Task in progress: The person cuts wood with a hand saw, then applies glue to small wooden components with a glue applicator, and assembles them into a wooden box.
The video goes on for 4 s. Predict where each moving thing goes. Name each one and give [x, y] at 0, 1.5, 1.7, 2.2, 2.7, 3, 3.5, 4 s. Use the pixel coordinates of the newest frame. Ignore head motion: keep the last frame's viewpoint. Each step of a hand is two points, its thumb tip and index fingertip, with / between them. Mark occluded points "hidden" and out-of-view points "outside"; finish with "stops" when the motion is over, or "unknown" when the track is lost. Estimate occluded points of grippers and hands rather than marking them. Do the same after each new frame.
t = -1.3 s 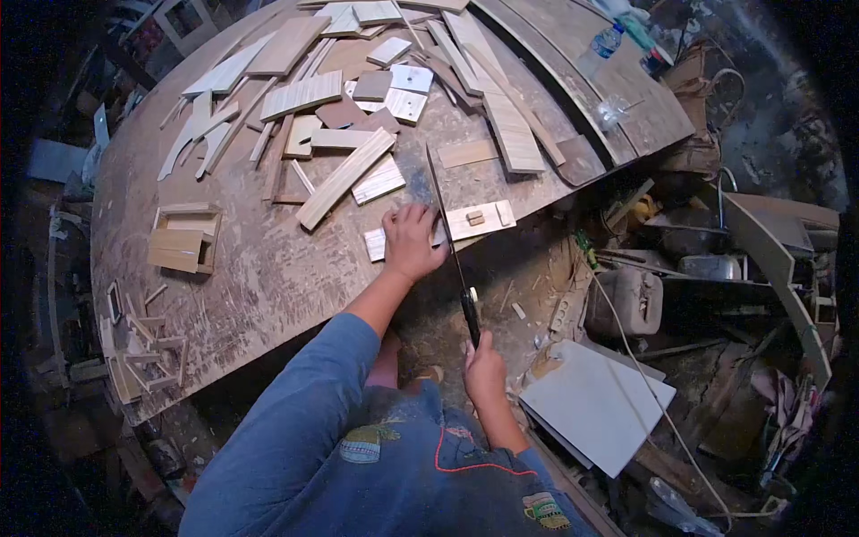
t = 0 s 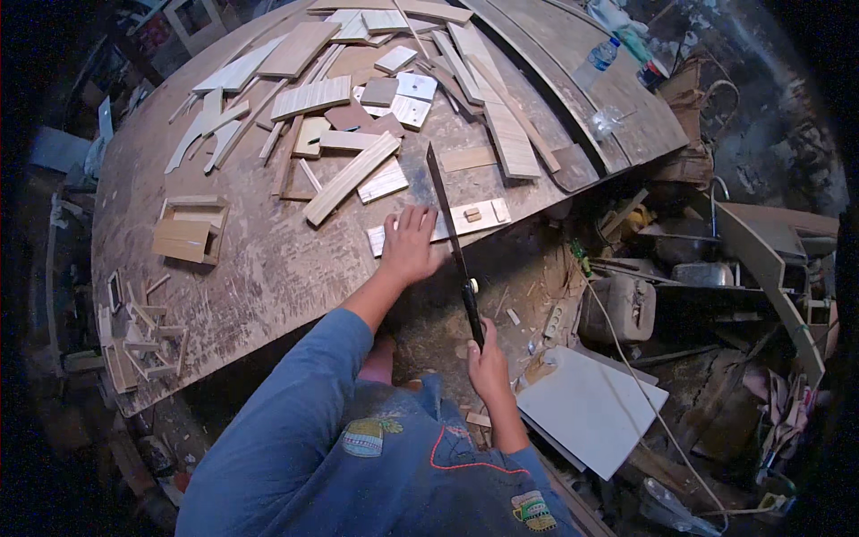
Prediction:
hand saw with black and orange handle: [462, 266] [460, 276] [450, 236] [469, 310] [466, 299] [458, 282] [471, 307] [457, 261]
left hand: [442, 254]/[433, 210] [425, 261]/[423, 210] [425, 262]/[425, 212] [421, 245]/[424, 222] [420, 247]/[423, 225] [418, 247]/[420, 225] [417, 245]/[418, 215] [418, 248]/[422, 217]
right hand: [472, 340]/[485, 319] [471, 354]/[481, 348] [465, 320]/[476, 313] [480, 388]/[489, 383] [476, 378]/[486, 374] [472, 364]/[481, 358] [480, 392]/[490, 377] [475, 360]/[487, 350]

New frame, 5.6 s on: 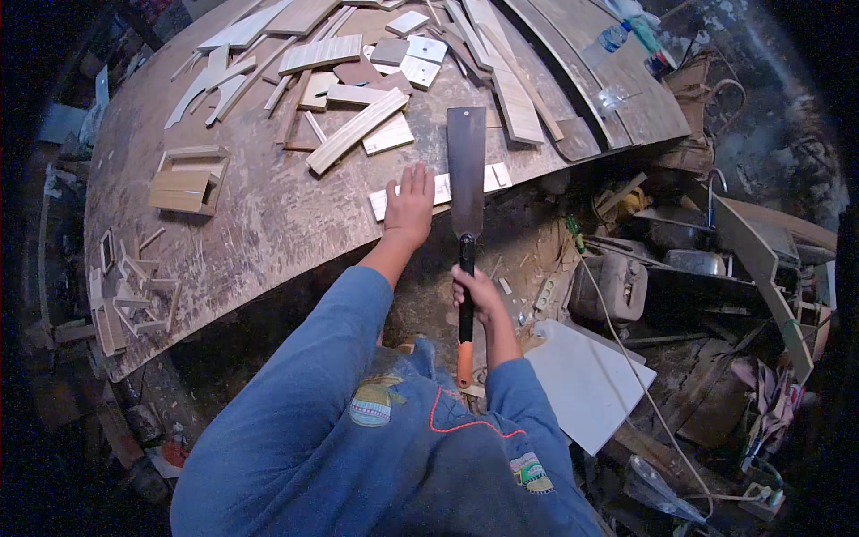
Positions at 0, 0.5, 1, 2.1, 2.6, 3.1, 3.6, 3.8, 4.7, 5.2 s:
hand saw with black and orange handle: [467, 222] [477, 243] [473, 260] [469, 239] [463, 212] [473, 262] [477, 261] [482, 250] [479, 238] [469, 235]
left hand: [423, 197]/[428, 174] [427, 199]/[431, 175] [426, 199]/[431, 174] [431, 201]/[433, 178] [438, 208]/[434, 176] [446, 209]/[440, 181] [447, 210]/[442, 181] [448, 204]/[441, 176] [449, 200]/[441, 172] [444, 211]/[436, 183]
right hand: [451, 271]/[456, 280] [476, 287]/[485, 279] [472, 297]/[484, 289] [468, 285]/[479, 275] [465, 255]/[478, 241] [475, 302]/[486, 294] [478, 305]/[490, 297] [487, 296]/[497, 291] [488, 282]/[495, 279] [485, 271]/[480, 284]

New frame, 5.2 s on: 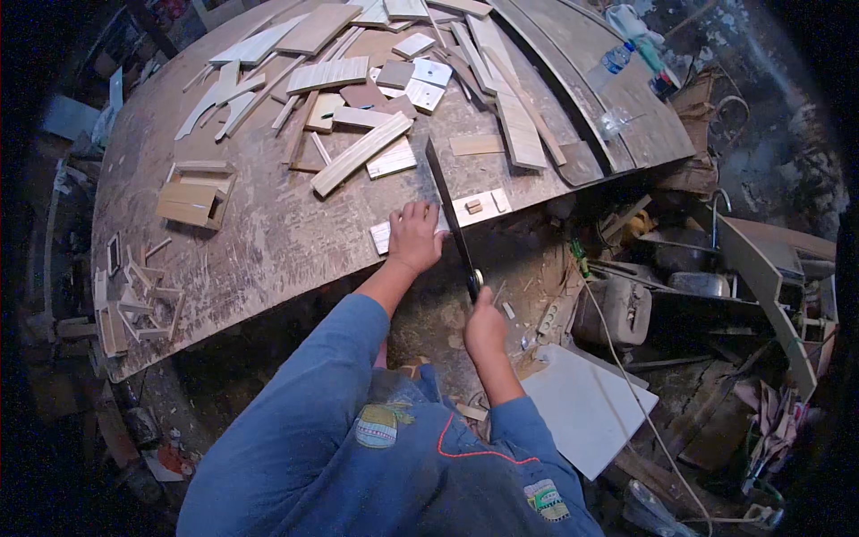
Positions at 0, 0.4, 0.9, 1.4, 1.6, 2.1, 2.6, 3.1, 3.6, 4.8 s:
hand saw with black and orange handle: [466, 259] [472, 267] [472, 273] [467, 268] [465, 254] [462, 235] [457, 230] [459, 253] [466, 289] [471, 281]
right hand: [481, 295]/[477, 308] [484, 310]/[492, 306] [482, 319]/[489, 314] [479, 304]/[483, 304] [478, 299]/[482, 297] [472, 280]/[478, 283] [476, 267]/[473, 282] [469, 298]/[477, 298] [475, 321]/[478, 321] [474, 330]/[486, 316]

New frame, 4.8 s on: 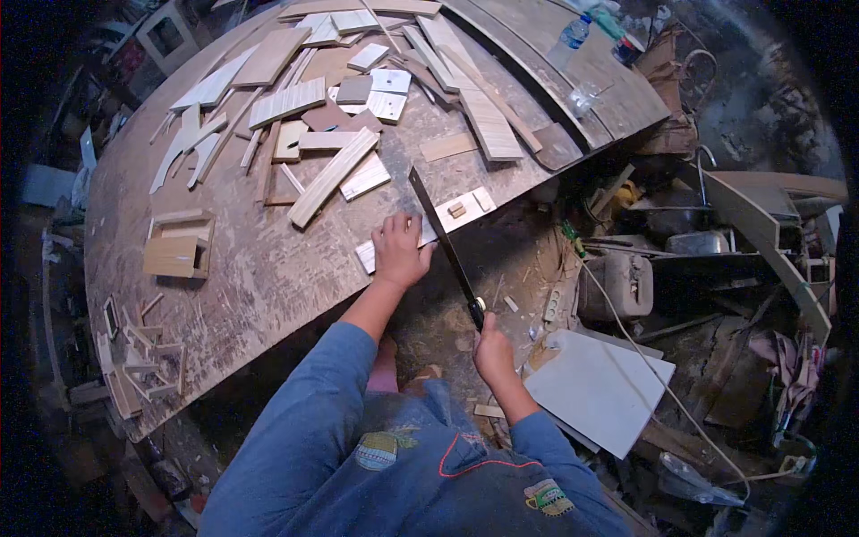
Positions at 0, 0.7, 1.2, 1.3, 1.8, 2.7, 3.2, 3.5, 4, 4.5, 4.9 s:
hand saw with black and orange handle: [464, 286] [460, 288] [467, 289] [467, 288] [442, 248] [431, 228] [449, 224] [471, 247] [467, 262] [460, 268] [458, 267]
right hand: [476, 334]/[486, 318] [470, 331]/[479, 318] [477, 336]/[487, 327] [477, 335]/[487, 326] [460, 301]/[468, 290] [445, 274]/[456, 264] [465, 267]/[472, 271] [476, 295]/[482, 290] [483, 307]/[490, 288] [477, 316]/[484, 304] [470, 311]/[477, 303]

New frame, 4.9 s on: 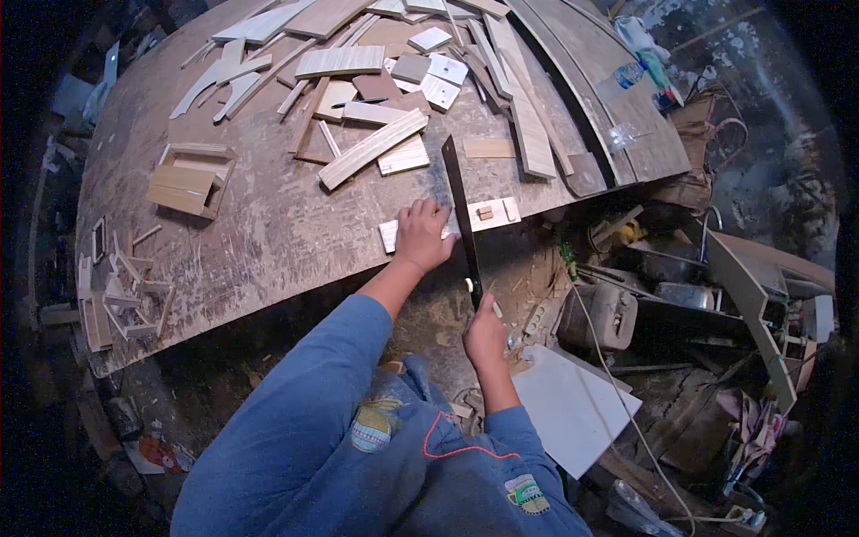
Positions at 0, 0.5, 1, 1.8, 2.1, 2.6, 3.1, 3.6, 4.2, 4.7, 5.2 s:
hand saw with black and orange handle: [472, 264] [467, 248] [463, 231] [458, 231] [470, 295] [465, 268] [468, 292] [474, 286] [459, 232] [465, 230] [465, 249]
right hand: [475, 309]/[482, 303] [472, 297]/[483, 300] [465, 275]/[476, 278] [462, 286]/[474, 285] [466, 335]/[478, 335] [472, 317]/[484, 298] [471, 338]/[481, 333] [478, 336]/[489, 328] [467, 287]/[477, 283] [470, 288]/[480, 284] [466, 306]/[477, 300]

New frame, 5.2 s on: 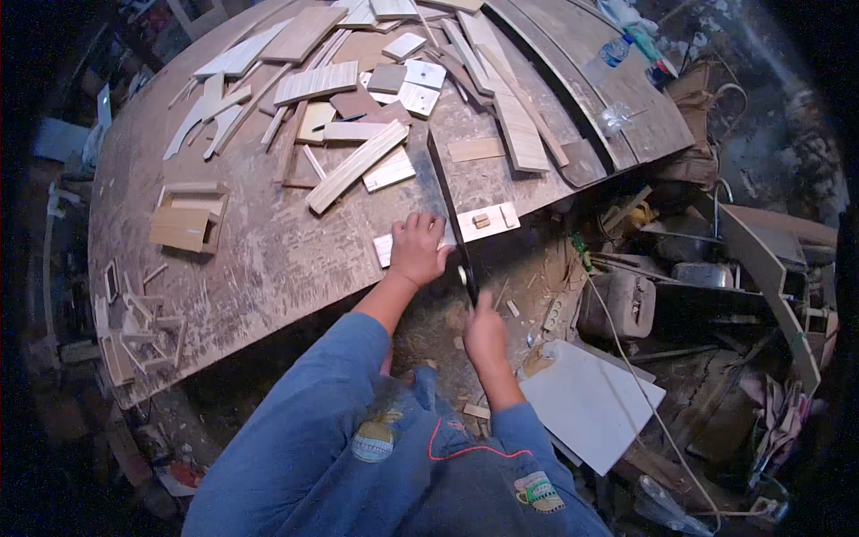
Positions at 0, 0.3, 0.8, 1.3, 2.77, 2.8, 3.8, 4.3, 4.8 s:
hand saw with black and orange handle: [463, 255] [464, 251] [465, 248] [467, 267] [464, 262] [467, 259] [466, 262] [471, 276] [465, 274]

